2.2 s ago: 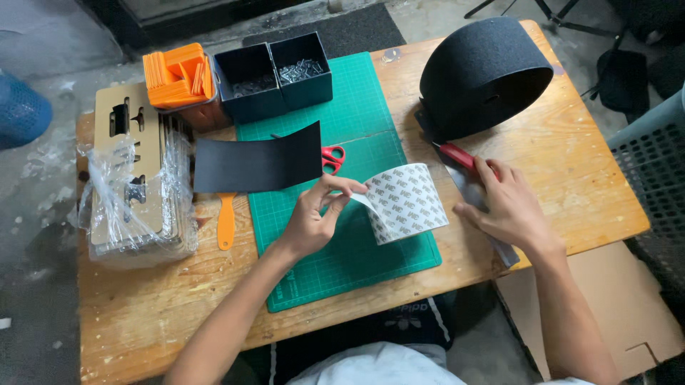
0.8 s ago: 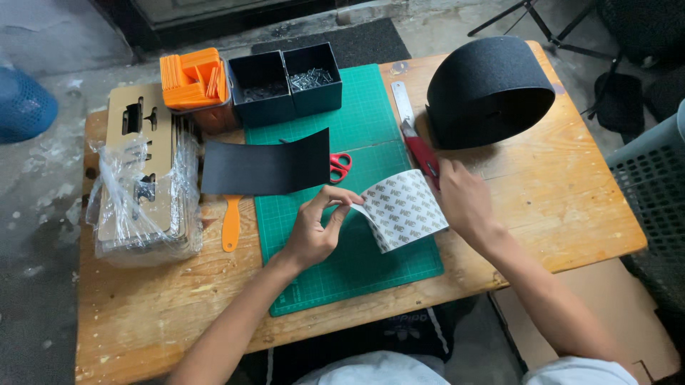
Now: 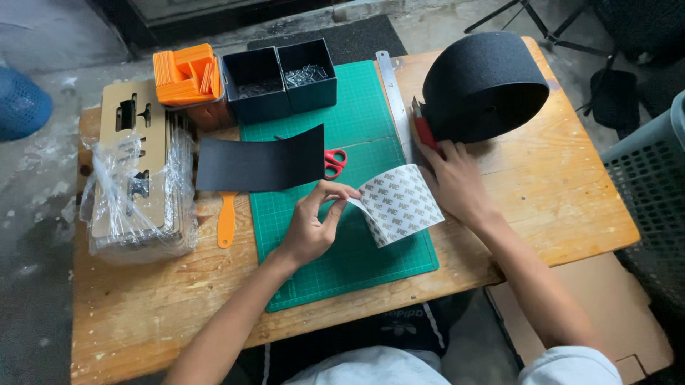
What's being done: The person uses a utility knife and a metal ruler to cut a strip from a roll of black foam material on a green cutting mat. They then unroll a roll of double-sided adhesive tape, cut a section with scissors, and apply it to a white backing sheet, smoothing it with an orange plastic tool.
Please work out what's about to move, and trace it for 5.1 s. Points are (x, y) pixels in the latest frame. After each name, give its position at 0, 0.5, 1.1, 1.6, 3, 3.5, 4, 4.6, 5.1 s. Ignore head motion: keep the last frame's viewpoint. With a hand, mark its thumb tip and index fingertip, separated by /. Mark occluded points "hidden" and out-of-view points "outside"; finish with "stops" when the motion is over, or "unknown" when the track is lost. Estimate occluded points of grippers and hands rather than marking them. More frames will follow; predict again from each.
roll of white patterned double-sided tape: (401, 204) (400, 208) (472, 215) (525, 204) (549, 206) (551, 200) (548, 202) (555, 207) (555, 207)
left hand: (347, 199)/(349, 199) (354, 198)/(357, 201) (329, 225)/(327, 232) (298, 240)/(297, 242) (290, 291)/(283, 262) (287, 292)/(281, 262) (291, 295)/(281, 262) stops
right hand: (420, 169)/(421, 149) (422, 241)/(390, 174) (497, 226)/(496, 202) (542, 200)/(560, 191) (577, 188)/(580, 185) (586, 195)/(583, 180) (577, 190)/(585, 174) (583, 200)/(600, 206) (580, 200)/(598, 205)

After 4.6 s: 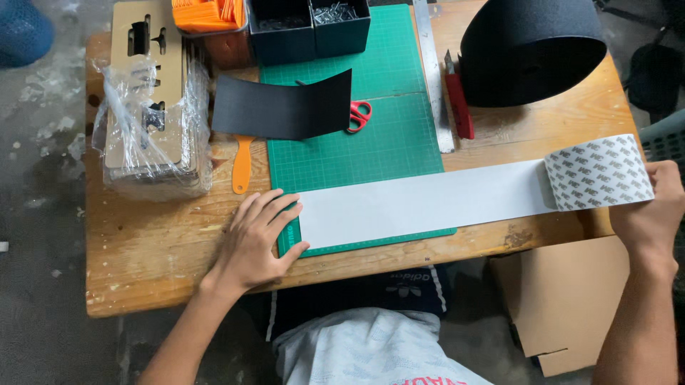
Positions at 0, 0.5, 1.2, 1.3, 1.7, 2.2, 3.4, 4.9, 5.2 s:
red-handled scissors: (356, 114) (356, 114) (356, 114) (356, 114) (356, 114) (356, 114) (356, 114) (491, 240) (478, 276)
right hand: (617, 173)/(634, 181) (615, 173)/(633, 180) (627, 212)/(643, 181) unknown

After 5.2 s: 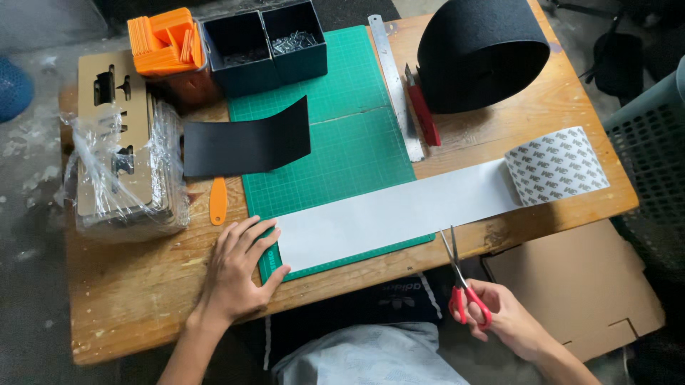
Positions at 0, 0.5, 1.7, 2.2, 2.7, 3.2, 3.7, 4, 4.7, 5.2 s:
red-handled scissors: (459, 280) (458, 277) (446, 271) (441, 267) (442, 269) (444, 269) (460, 232) (367, 152) (356, 145) (356, 145)
left hand: (288, 267)/(281, 231) (288, 268)/(281, 232) (288, 269)/(280, 236) (287, 269)/(280, 235) (287, 268)/(280, 234) (288, 270)/(281, 234) (288, 270)/(280, 235) (287, 271)/(280, 236) (287, 269)/(278, 236) (273, 271)/(264, 233)
right hand: (462, 311)/(468, 317) (461, 295)/(468, 306) (446, 291)/(456, 296) (442, 288)/(451, 293) (440, 289)/(455, 294) (444, 289)/(448, 295) (461, 268)/(480, 254) (376, 174)/(390, 164) (485, 165)/(528, 134) (545, 180)/(594, 153)

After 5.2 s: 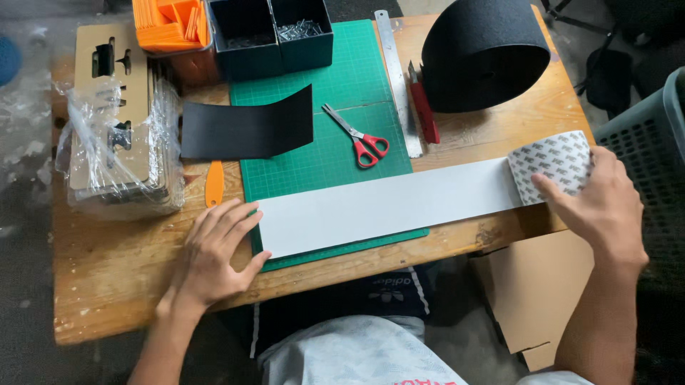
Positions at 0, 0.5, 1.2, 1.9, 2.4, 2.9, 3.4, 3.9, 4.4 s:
roll of white patterned double-sided tape: (549, 166) (529, 151) (540, 145) (536, 142) (530, 141) (533, 144) (528, 148) (473, 152) (374, 214)
left hand: (268, 253)/(261, 214) (216, 251)/(209, 208) (187, 268)/(176, 222) (122, 274)/(96, 223) (93, 285)/(73, 254) (112, 277)/(101, 262) (111, 275)/(101, 269) (97, 289)/(88, 275) (195, 273)/(168, 255)
right hand: (538, 178)/(585, 155) (566, 144)/(578, 134) (585, 131)/(599, 127) (591, 126)/(598, 126) (564, 129)/(579, 128) (562, 130)/(574, 149) (567, 134)/(578, 147) (488, 123)/(505, 116) (229, 229)/(263, 236)

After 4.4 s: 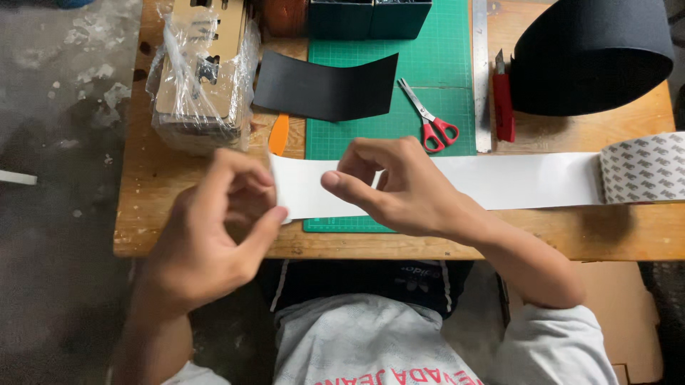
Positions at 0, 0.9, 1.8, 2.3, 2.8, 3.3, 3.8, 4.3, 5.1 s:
roll of white patterned double-sided tape: (645, 168) (631, 164) (607, 164) (582, 165) stops
left hand: (282, 212)/(264, 188) (330, 175)/(328, 164) (314, 193)/(319, 186) (322, 197)/(324, 187) (327, 199)/(330, 189) (330, 199)/(330, 194) (332, 202)/(330, 197) stops
right hand: (326, 177)/(351, 192) (407, 171)/(407, 181) (443, 168)/(451, 178) (458, 170)/(466, 180) (466, 174)/(480, 189) (475, 176)/(493, 193) (473, 178)/(491, 194) stops

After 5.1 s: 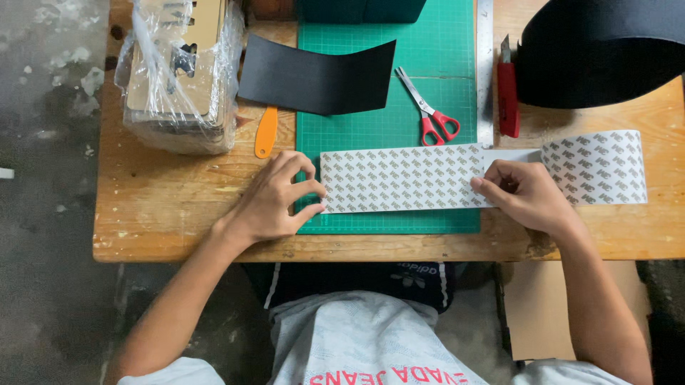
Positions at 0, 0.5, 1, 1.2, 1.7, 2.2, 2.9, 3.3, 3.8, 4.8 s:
left hand: (324, 208)/(319, 195) (321, 210)/(317, 186) (320, 209)/(323, 192) (319, 209)/(322, 193) (319, 209)/(326, 197) (319, 209)/(327, 198) (319, 208)/(333, 198) (318, 209)/(335, 197) (316, 209)/(337, 197) (310, 216)/(328, 207)
right hand: (474, 181)/(494, 200) (472, 183)/(492, 199) (473, 188)/(481, 196) (472, 187)/(481, 195) (471, 188)/(480, 195) (470, 187)/(481, 195) (469, 188)/(482, 195) (468, 188)/(483, 195) (464, 190)/(484, 192) (382, 175)/(384, 172)

